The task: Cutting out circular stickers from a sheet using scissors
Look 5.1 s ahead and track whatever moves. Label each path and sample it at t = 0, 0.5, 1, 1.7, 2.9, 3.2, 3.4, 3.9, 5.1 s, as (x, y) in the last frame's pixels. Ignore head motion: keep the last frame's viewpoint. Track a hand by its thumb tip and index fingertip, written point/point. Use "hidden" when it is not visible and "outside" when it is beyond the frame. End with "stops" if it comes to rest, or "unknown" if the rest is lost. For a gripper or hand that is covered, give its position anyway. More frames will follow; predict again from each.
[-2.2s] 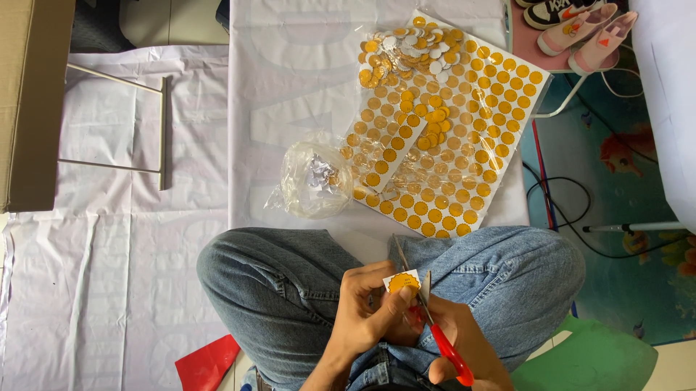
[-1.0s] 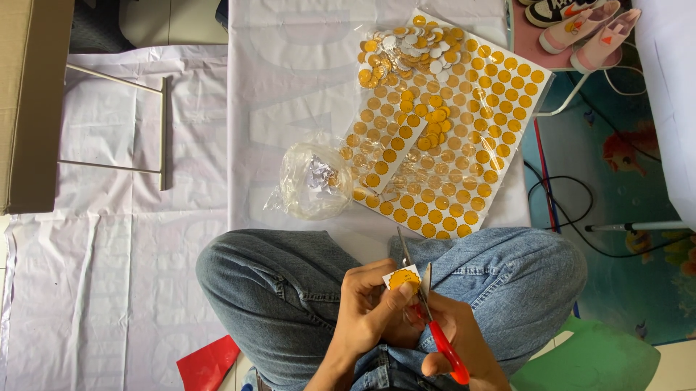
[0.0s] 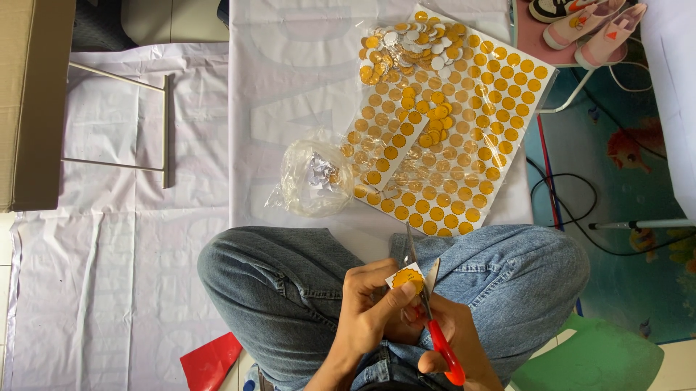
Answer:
left hand: (414, 281)/(396, 308) (418, 280)/(417, 309) (424, 283)/(425, 309) (414, 271)/(398, 299) (415, 279)/(393, 302) (409, 277)/(389, 303) (409, 279)/(389, 304) (406, 281)/(389, 303) (406, 282)/(383, 310)
right hand: (427, 364)/(418, 325) (426, 360)/(418, 323) (417, 356)/(410, 306) (423, 359)/(420, 329) (438, 368)/(419, 323) (438, 367)/(416, 322) (435, 367)/(414, 324) (432, 370)/(414, 326) (428, 367)/(417, 330)

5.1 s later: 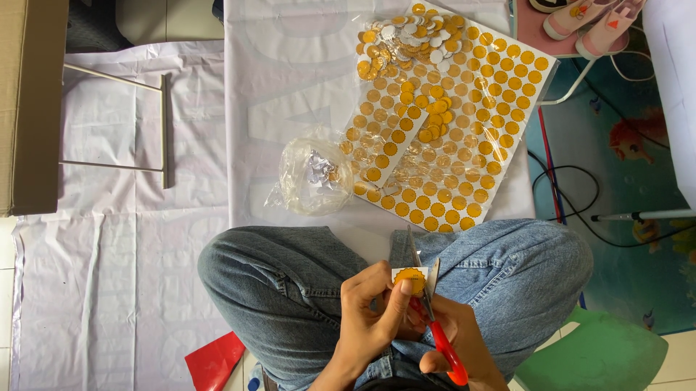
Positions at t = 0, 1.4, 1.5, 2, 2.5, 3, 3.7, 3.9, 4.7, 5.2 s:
left hand: (406, 279)/(383, 308) (411, 287)/(409, 319) (412, 288)/(412, 318) (414, 289)/(425, 316) (416, 291)/(430, 312) (415, 287)/(429, 310) (401, 274)/(395, 304) (406, 273)/(384, 299) stops
right hand: (429, 364)/(418, 327) (432, 370)/(410, 318) (437, 370)/(410, 314) (436, 373)/(418, 321) (435, 369)/(418, 319) (431, 364)/(408, 302) (426, 359)/(419, 328) (421, 351)/(408, 315) (431, 356)/(404, 311) (433, 357)/(410, 317)

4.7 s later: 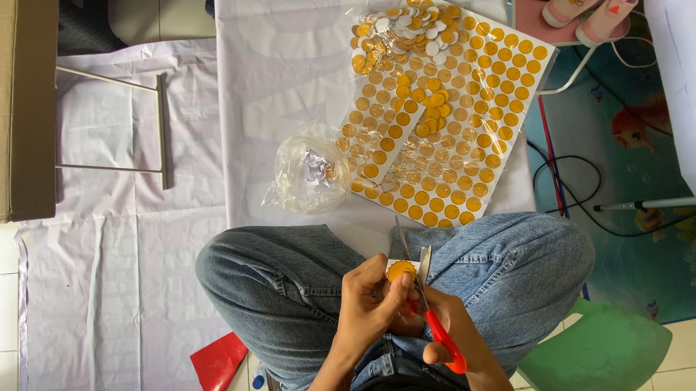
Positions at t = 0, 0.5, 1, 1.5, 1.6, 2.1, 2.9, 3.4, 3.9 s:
small paper square with yellow sticker: (401, 273) (403, 273) (402, 273) (402, 276) (401, 276) (403, 277) (404, 280) (407, 280) (416, 280)
left hand: (407, 272)/(379, 296) (407, 274)/(383, 297) (408, 274)/(378, 297) (407, 277)/(374, 300) (407, 277)/(373, 299) (409, 278)/(381, 300) (408, 278)/(386, 306) (413, 277)/(419, 301) (422, 277)/(427, 302)
right hand: (430, 356)/(403, 310) (431, 356)/(410, 315) (430, 357)/(408, 313) (434, 361)/(409, 317) (433, 360)/(411, 318) (435, 360)/(412, 318) (431, 361)/(414, 323) (423, 356)/(415, 321) (417, 350)/(413, 313)

